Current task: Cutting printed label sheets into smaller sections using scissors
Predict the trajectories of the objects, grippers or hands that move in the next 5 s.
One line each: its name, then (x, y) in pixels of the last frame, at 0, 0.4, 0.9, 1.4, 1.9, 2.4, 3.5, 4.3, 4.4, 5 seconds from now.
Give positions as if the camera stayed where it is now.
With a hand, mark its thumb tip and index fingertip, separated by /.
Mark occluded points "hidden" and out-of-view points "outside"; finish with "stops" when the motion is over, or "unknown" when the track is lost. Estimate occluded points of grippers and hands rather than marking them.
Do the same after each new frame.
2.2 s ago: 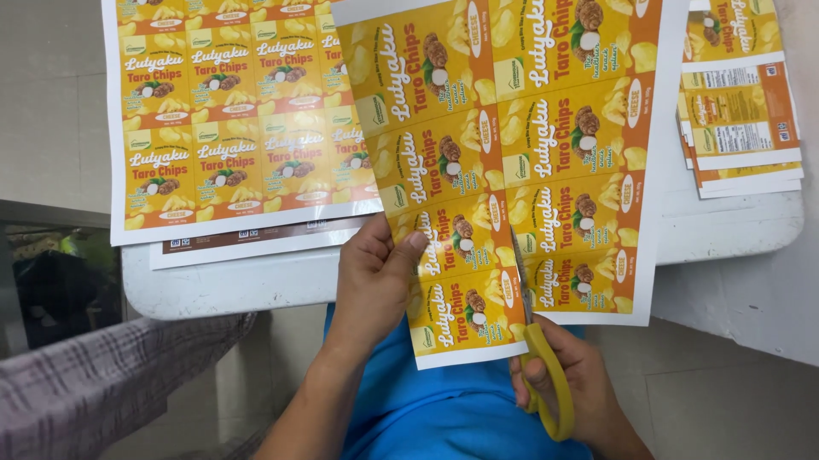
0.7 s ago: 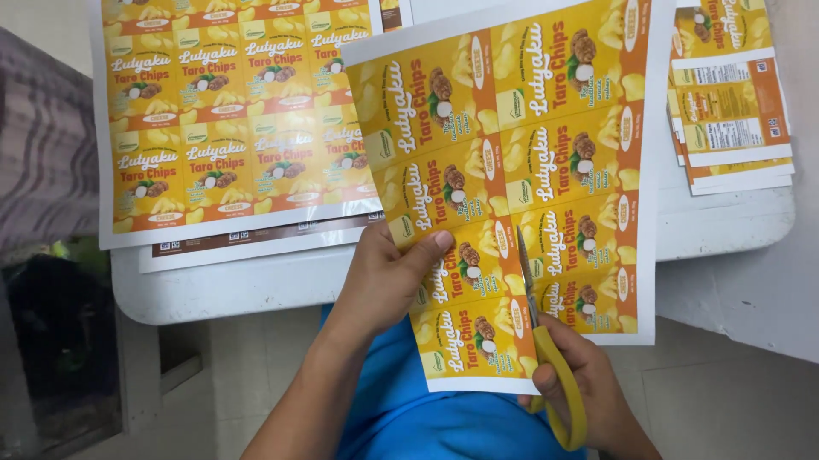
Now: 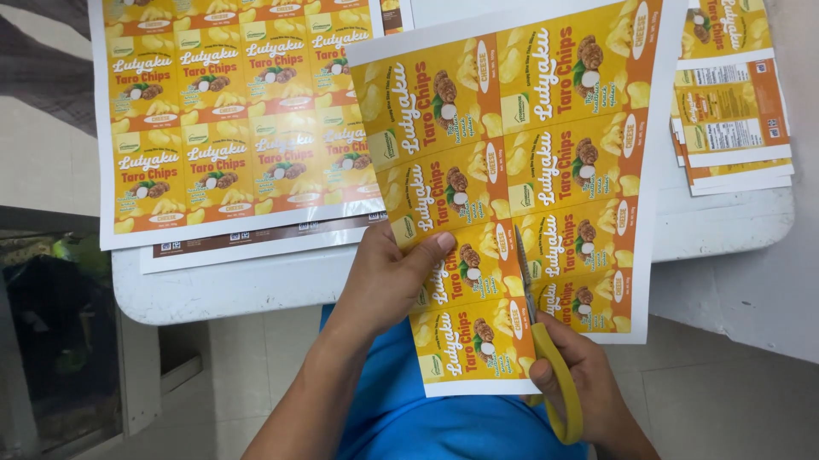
yellow-handled scissors: (539, 335) (538, 335) (539, 334) (546, 328) (545, 327) (540, 329) (541, 325) (549, 316) stops
narrow yellow label sheet section: (509, 192) (509, 192) (509, 192) (528, 214) (526, 212) (524, 215) (520, 244) (531, 259) stops
left hand: (451, 238)/(458, 228) (452, 238)/(458, 229) (452, 241)/(458, 229) (465, 255)/(471, 242) (464, 255)/(469, 243) (460, 201)/(466, 193) (465, 225)/(469, 212) (474, 243)/(480, 234) stops
right hand: (537, 368)/(508, 313) (534, 369)/(509, 318) (526, 376)/(513, 320) (543, 364)/(497, 310) (539, 364)/(500, 313) (528, 362)/(502, 309) (539, 360)/(498, 311) (553, 350)/(498, 297) (552, 353)/(499, 306) (546, 356)/(502, 300)

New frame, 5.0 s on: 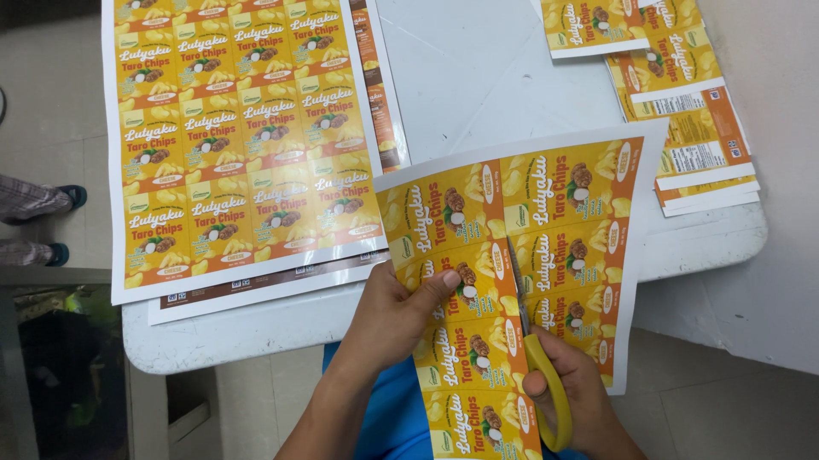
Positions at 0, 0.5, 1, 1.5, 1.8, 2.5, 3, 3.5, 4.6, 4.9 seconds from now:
yellow-handled scissors: (532, 342) (540, 328) (539, 327) (539, 325) (544, 311) (541, 308) (549, 302) (548, 301) (551, 290) (548, 288)
narrow yellow label sheet section: (512, 287) (523, 292) (520, 293) (520, 303) (525, 302) (521, 299) (525, 314) (523, 316) stops
left hand: (457, 275)/(464, 264) (466, 281)/(474, 268) (467, 281)/(475, 268) (452, 242)/(462, 243) (460, 245)/(468, 243) (457, 244)/(467, 243) (469, 258)/(479, 255) (469, 260)/(479, 256) (472, 270)/(480, 269) (470, 266)/(479, 267)
right hand: (529, 384)/(489, 330) (542, 364)/(492, 315) (539, 366)/(493, 315) (543, 361)/(494, 310) (548, 345)/(496, 294) (538, 345)/(496, 300) (553, 335)/(502, 285) (549, 334)/(501, 286) (551, 329)/(503, 287) (547, 323)/(501, 280)

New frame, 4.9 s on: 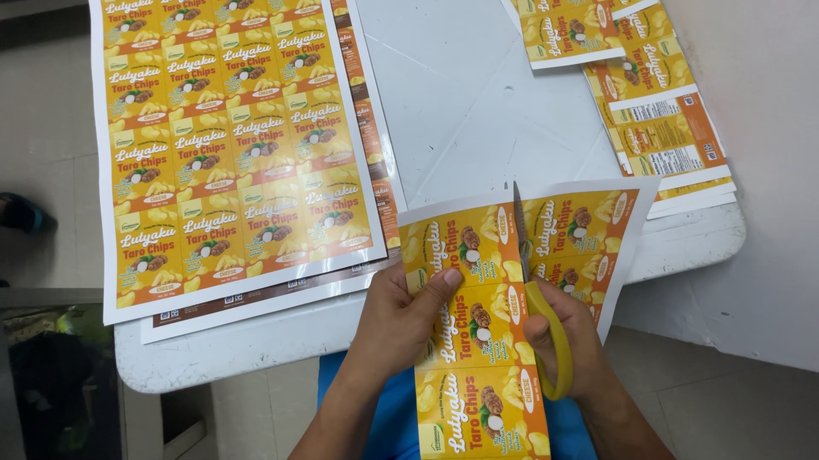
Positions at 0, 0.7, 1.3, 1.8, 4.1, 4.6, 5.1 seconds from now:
yellow-handled scissors: (532, 291) (510, 189) (635, 157) (716, 214) (651, 237) (655, 216) (578, 292)
narrow yellow label sheet section: (505, 322) (453, 308) (523, 300) (505, 250) outside stops
yellow label strip: hidden (564, 316) (574, 258) (596, 183) outside stops
full yellow taro chips label sheet: (230, 148) (230, 148) (230, 148) (230, 148) (282, 152) (298, 188) (295, 165)
left hand: (457, 273)/(467, 273) (434, 214)/(431, 222) (504, 201)/(482, 193) (491, 163)/(486, 140) (183, 246)/(188, 223) (348, 285)/(330, 262) (351, 274)/(338, 251)
right hand: (532, 326)/(488, 285) (529, 173)/(489, 222) (695, 159)/(611, 135) (762, 237)/(654, 208) (661, 221)/(647, 218) (652, 224)/(617, 236) (562, 328)/(553, 292)

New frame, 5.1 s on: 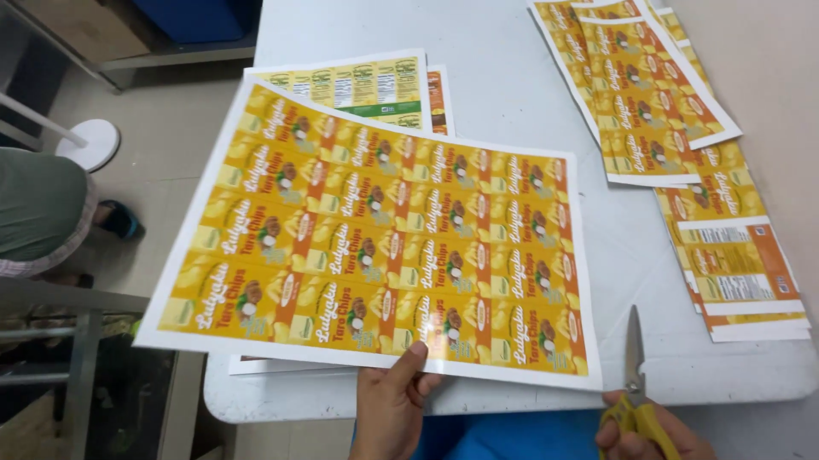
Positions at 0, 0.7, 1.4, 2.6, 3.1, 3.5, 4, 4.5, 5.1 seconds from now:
yellow-handled scissors: (636, 402) (658, 373) (706, 437) outside outside outside outside stops
full yellow taro chips label sheet: (390, 243) (484, 256) (400, 229) (585, 269) (595, 266) stops
left hand: (422, 346)/(409, 320) (328, 250)/(325, 231) (224, 295)/(227, 268) (458, 344)/(439, 309) (467, 346)/(448, 305) (467, 332)/(444, 292) stops
right hand: (617, 437)/(608, 396) (641, 373)/(628, 347) outside/(666, 412) outside outside outside/(544, 459) outside/(544, 452) outside/(543, 451) outside/(542, 450)

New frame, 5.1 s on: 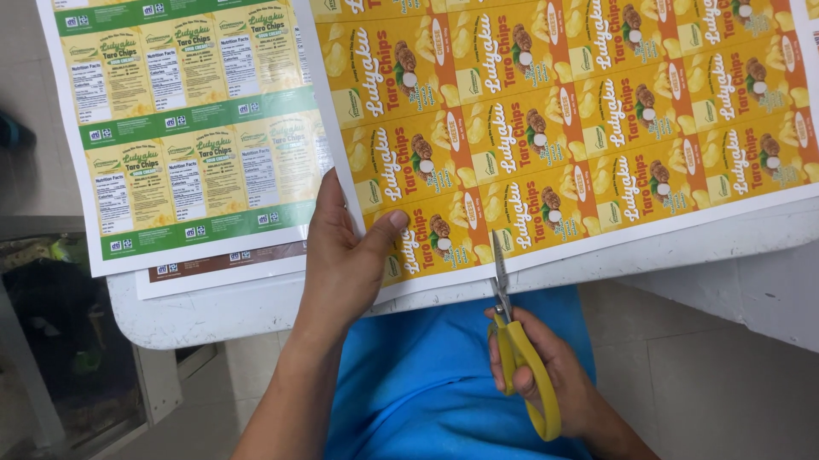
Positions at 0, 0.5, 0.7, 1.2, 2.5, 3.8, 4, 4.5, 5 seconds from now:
yellow-handled scissors: (511, 332) (510, 330) (510, 329) (509, 329) (512, 322) (513, 314) stops
full yellow taro chips label sheet: (559, 118) (561, 115) (561, 114) (561, 105) (553, 108) (562, 107) (562, 98) (564, 118) (575, 109)
left hand: (404, 212)/(376, 166) (404, 212)/(377, 166) (404, 211)/(376, 167) (377, 128)/(364, 89) (388, 145)/(367, 103) (392, 157)/(371, 114) (388, 150)/(367, 101) (390, 122)/(378, 80) (392, 116)/(382, 73)
right hand: (521, 376)/(485, 314) (513, 365)/(485, 315) (512, 365)/(486, 313) (512, 365)/(488, 313) (513, 356)/(489, 312) (512, 349)/(484, 313) (511, 350)/(494, 332) (521, 349)/(498, 349) (512, 343)/(495, 342)

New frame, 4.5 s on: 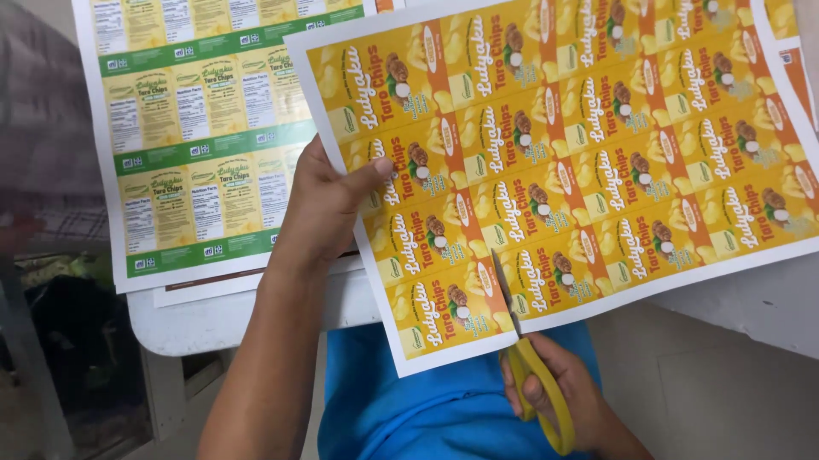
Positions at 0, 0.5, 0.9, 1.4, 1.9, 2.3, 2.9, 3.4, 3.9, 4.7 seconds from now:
yellow-handled scissors: (522, 348) (518, 343) (517, 344) (525, 348) (523, 343) (522, 345) (523, 345) (520, 331) (522, 333) (520, 319)
full yellow taro chips label sheet: (557, 156) (566, 149) (565, 149) (565, 157) (577, 178) (579, 175) (576, 177) (577, 173) (578, 173) (580, 179)
left hand: (392, 166)/(379, 127) (392, 161)/(383, 122) (388, 161)/(377, 123) (393, 167)/(387, 136) (401, 186)/(400, 157) (401, 187)/(398, 158) (401, 188)/(400, 159) (402, 195)/(401, 172) stops
right hand: (529, 383)/(507, 382) (520, 377)/(504, 375) (512, 380)/(511, 355) (534, 386)/(503, 323) (528, 376)/(493, 350) (522, 381)/(495, 332) (519, 379)/(499, 328) (525, 367)/(488, 321) (518, 371)/(497, 317) (523, 352)/(500, 308)

